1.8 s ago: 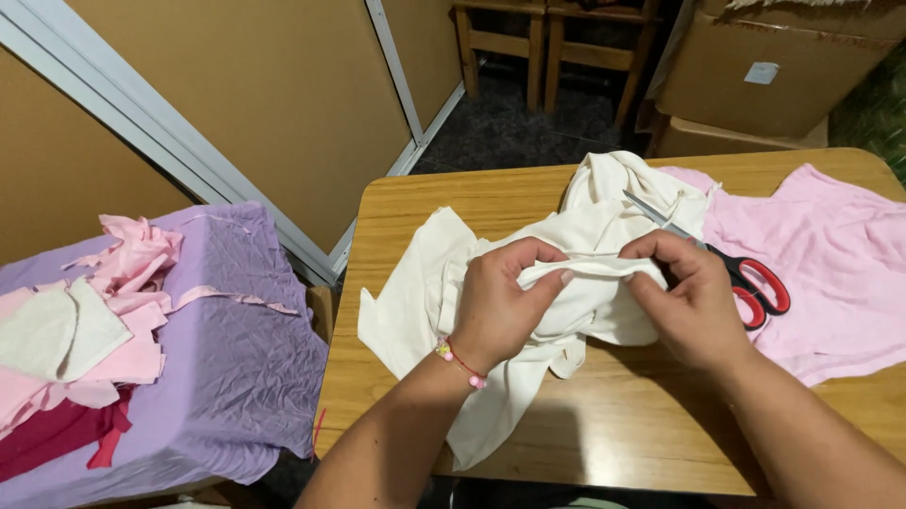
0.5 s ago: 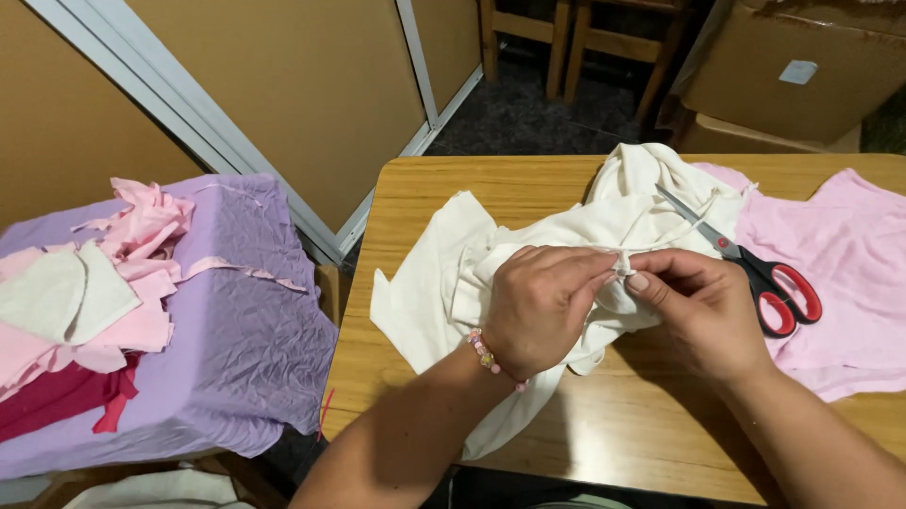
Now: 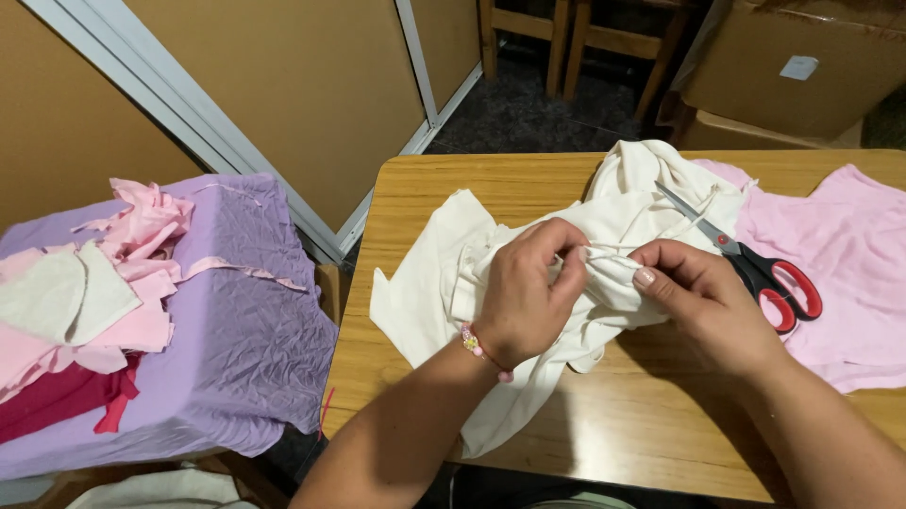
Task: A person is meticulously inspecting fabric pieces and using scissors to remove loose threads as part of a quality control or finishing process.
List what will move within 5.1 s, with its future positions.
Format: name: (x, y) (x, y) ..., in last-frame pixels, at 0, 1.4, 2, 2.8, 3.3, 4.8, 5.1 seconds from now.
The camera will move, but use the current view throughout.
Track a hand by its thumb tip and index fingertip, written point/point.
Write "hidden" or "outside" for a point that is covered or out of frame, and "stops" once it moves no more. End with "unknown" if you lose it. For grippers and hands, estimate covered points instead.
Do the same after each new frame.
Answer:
white fabric piece: (524, 290) (569, 306) (548, 307) stops
left hand: (576, 252)/(581, 256) (518, 236)/(532, 241) (637, 298)/(620, 296) (623, 278)/(630, 287) (627, 281)/(613, 310) (628, 282)/(604, 315) (619, 278)/(596, 306)
right hand: (635, 274)/(629, 280) (799, 209)/(788, 220) (665, 262)/(664, 260) (651, 281)/(648, 272) (637, 289)/(646, 279) (647, 291)/(645, 283) (683, 268)/(686, 267)

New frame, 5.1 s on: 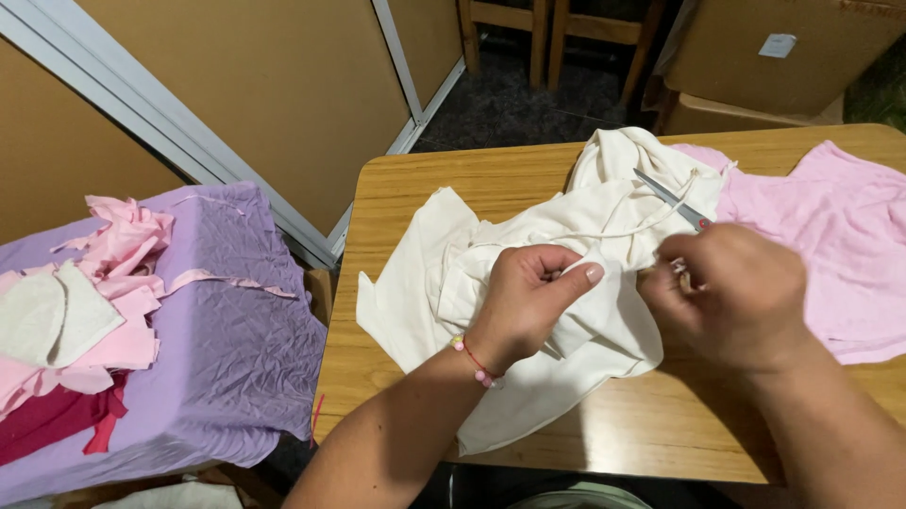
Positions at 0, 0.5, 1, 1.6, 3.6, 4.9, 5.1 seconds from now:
right hand: (664, 255)/(666, 254) (624, 281)/(619, 270) (618, 278)/(624, 276) (671, 264)/(674, 270) unknown

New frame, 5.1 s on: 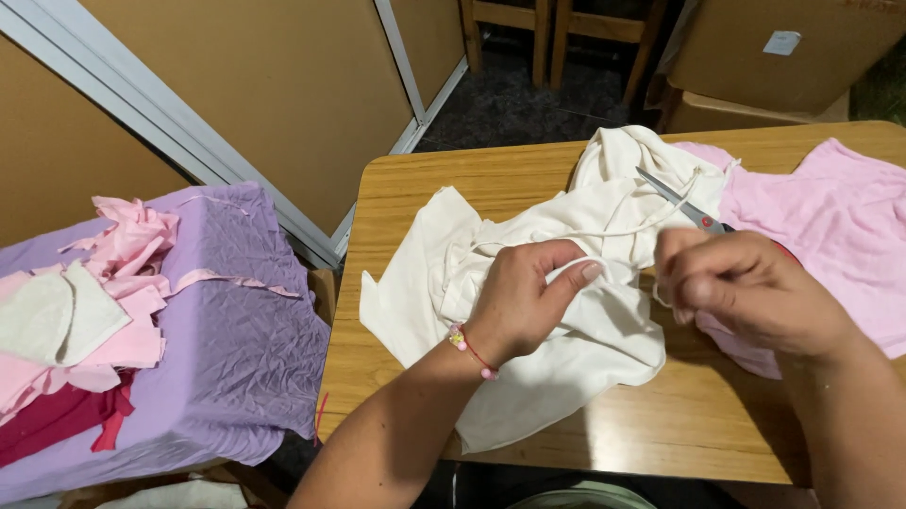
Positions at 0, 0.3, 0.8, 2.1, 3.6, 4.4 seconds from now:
white fabric piece: (531, 304) (531, 304) (529, 303) (532, 302) (533, 309) (565, 310)
loose white thread: (644, 274) (637, 269) (736, 243) (619, 261) (415, 77) hidden
left hand: (597, 265)/(580, 289) (596, 265)/(572, 291) (588, 256)/(562, 285) (588, 258)/(571, 279) (565, 225)/(545, 233) (504, 256)/(514, 257)
right hand: (682, 287)/(693, 316) (717, 257)/(683, 284) (834, 159)/(831, 166) (636, 275)/(630, 261) (612, 267)/(586, 236) (677, 263)/(680, 247)

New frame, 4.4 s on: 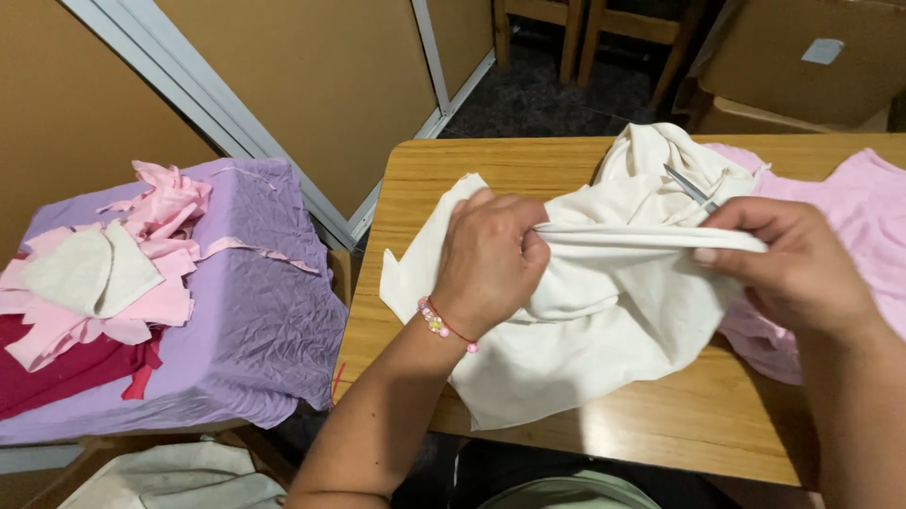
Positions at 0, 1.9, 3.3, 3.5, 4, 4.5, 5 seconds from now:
white fabric piece: (580, 297) (604, 255) (618, 284) (633, 292) (632, 293) (628, 297) (622, 299)
left hand: (525, 239)/(534, 241) (422, 178)/(428, 174) (522, 216)/(553, 213) (578, 257)/(607, 224) (580, 255)/(592, 198) (599, 258)/(607, 251) (605, 265)/(609, 264)

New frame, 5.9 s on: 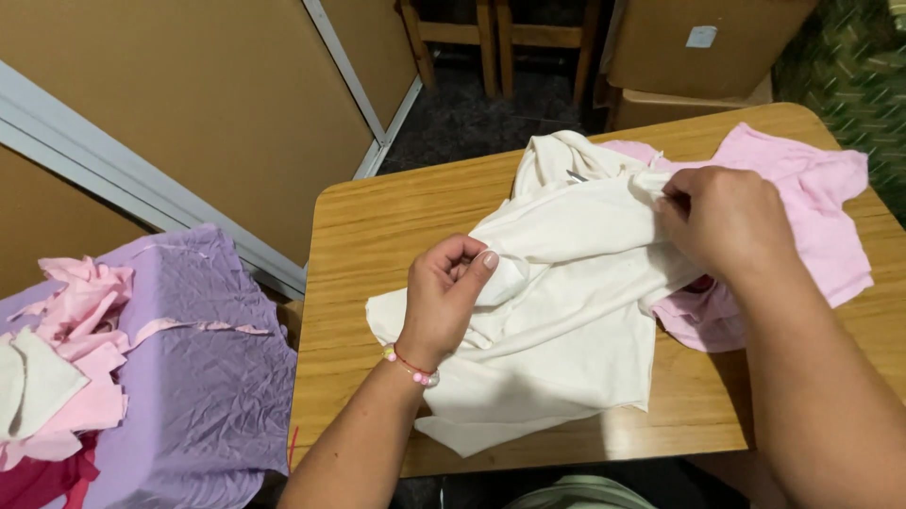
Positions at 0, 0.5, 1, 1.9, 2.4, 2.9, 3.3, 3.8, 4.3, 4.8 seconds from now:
white fabric piece: (552, 297) (547, 301) (539, 308) (556, 303) (547, 305) (554, 303) (536, 312) (522, 320) stops
red and black scissors: (658, 243) (658, 243) (652, 233) (681, 178) (676, 166) (606, 215) (513, 281) (502, 276) (504, 269) (503, 268)
left hand: (493, 255)/(490, 269) (489, 265)/(473, 278) (488, 258)/(488, 256) (466, 250)/(463, 241) (449, 250)/(434, 264) (465, 249)/(459, 248) (426, 237)/(421, 237) (410, 235)/(407, 235) (419, 236)/(419, 236) (421, 236)/(420, 236)
right hand: (658, 204)/(679, 209) (694, 235)/(681, 234) (705, 259)/(699, 247) (734, 201)/(730, 174) (725, 191)/(730, 166) unknown

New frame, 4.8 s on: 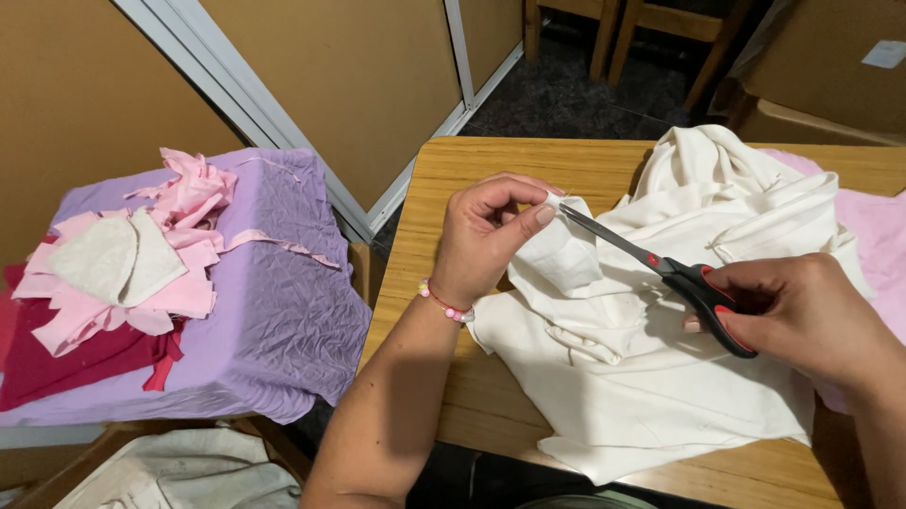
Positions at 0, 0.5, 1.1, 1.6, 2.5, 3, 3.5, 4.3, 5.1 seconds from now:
red and black scissors: (662, 266) (666, 264) (668, 258) (666, 257) (665, 254) (673, 249) (674, 259) stops
right hand: (703, 320)/(687, 308) (716, 320)/(692, 298) (725, 309)/(715, 274) (727, 310)/(712, 273) (727, 307)/(718, 267) (734, 300)/(728, 263) (740, 309)/(724, 269) (737, 308)/(722, 269) (735, 304)/(729, 261)

